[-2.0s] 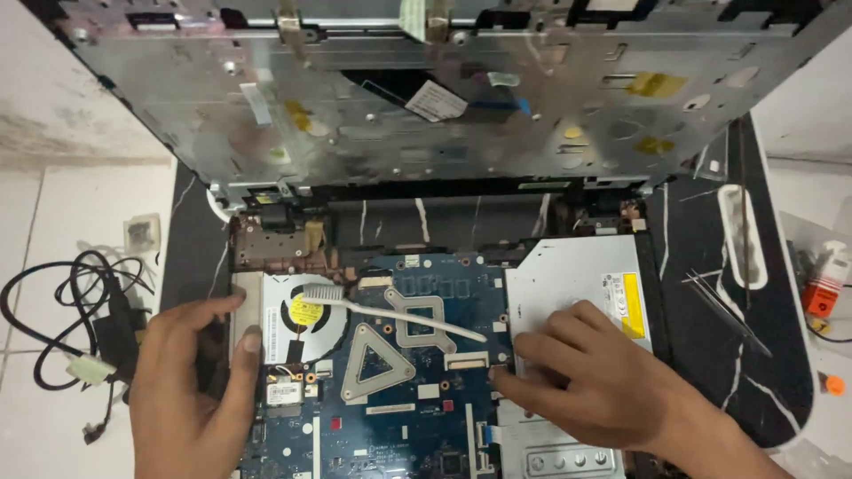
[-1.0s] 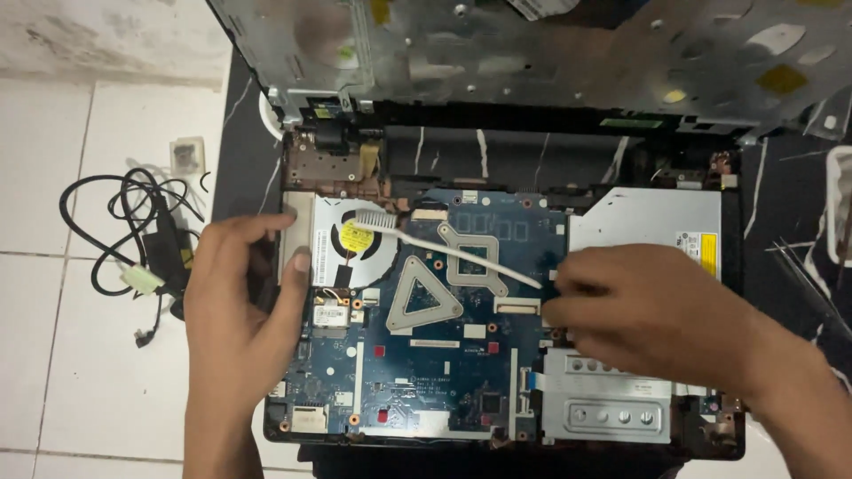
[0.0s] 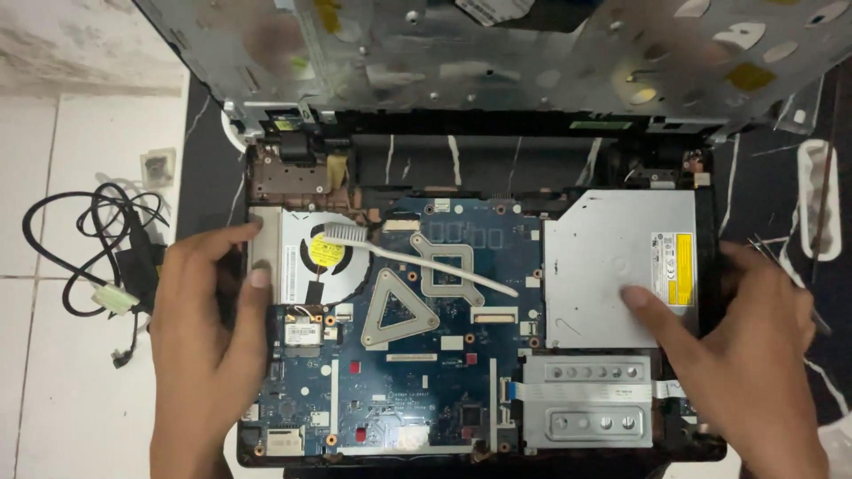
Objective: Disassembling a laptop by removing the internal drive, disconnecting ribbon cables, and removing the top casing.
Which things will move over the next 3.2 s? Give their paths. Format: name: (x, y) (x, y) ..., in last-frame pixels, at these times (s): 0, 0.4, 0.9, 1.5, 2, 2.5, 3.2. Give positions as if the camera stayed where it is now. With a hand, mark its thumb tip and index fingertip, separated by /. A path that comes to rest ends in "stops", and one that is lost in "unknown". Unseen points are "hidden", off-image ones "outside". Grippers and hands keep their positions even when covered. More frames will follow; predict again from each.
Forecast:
silver optical drive with yellow label: (622, 269) (620, 267) (616, 271) (631, 270) (662, 265) (677, 270) (713, 276)
left hand: (256, 274)/(252, 232) (238, 275)/(255, 232) (316, 288)/(314, 225) (519, 301)/(544, 255) (507, 288)/(551, 252) (521, 291)/(565, 267) (582, 322)/(598, 284)
right hand: (631, 290)/(732, 253) (655, 289)/(722, 256) (689, 290)/(702, 323) (714, 293)/(711, 315) (750, 291)/(748, 307) (742, 289)/(754, 293) (807, 293)/(796, 290)

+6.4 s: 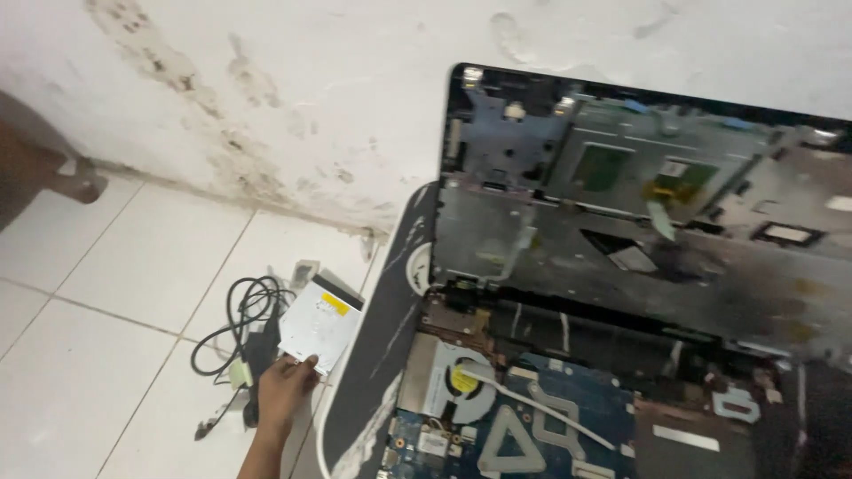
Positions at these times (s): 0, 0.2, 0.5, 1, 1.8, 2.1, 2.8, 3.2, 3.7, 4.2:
left hand: (313, 357)/(313, 369) (318, 357)/(314, 375) (316, 364)/(310, 374) (348, 341)/(351, 340) (437, 376)/(437, 365) stops

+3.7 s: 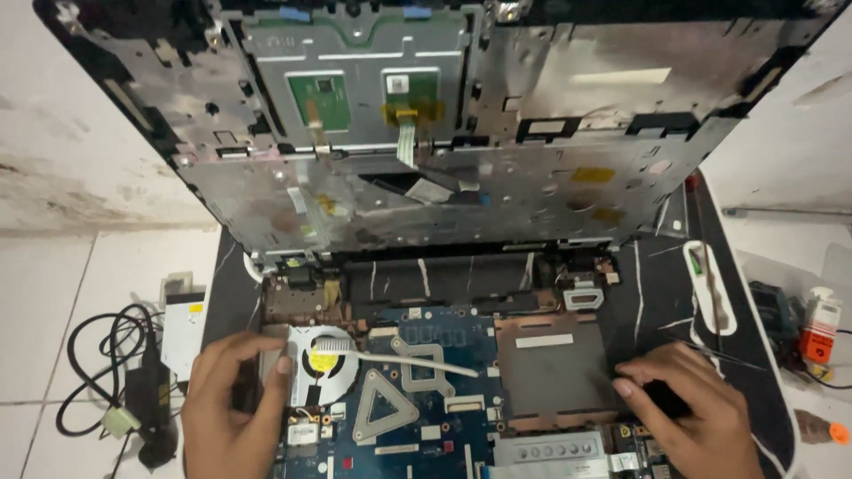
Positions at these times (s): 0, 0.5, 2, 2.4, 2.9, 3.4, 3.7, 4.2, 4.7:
left hand: (282, 358)/(285, 349) (281, 359)/(283, 349) (281, 362)/(287, 350) (277, 363)/(283, 351) (396, 448)/(400, 408) (451, 430)/(449, 404) (448, 428)/(449, 399) (444, 392)/(437, 405) (430, 390)/(432, 406)
right hand: (623, 381)/(619, 371) (626, 386)/(624, 376) (490, 430)/(467, 404) (494, 422)/(478, 399) (491, 423)/(483, 401) (494, 426)/(481, 399) (499, 422)/(488, 397) (501, 420)/(489, 397) (508, 426)/(492, 397)

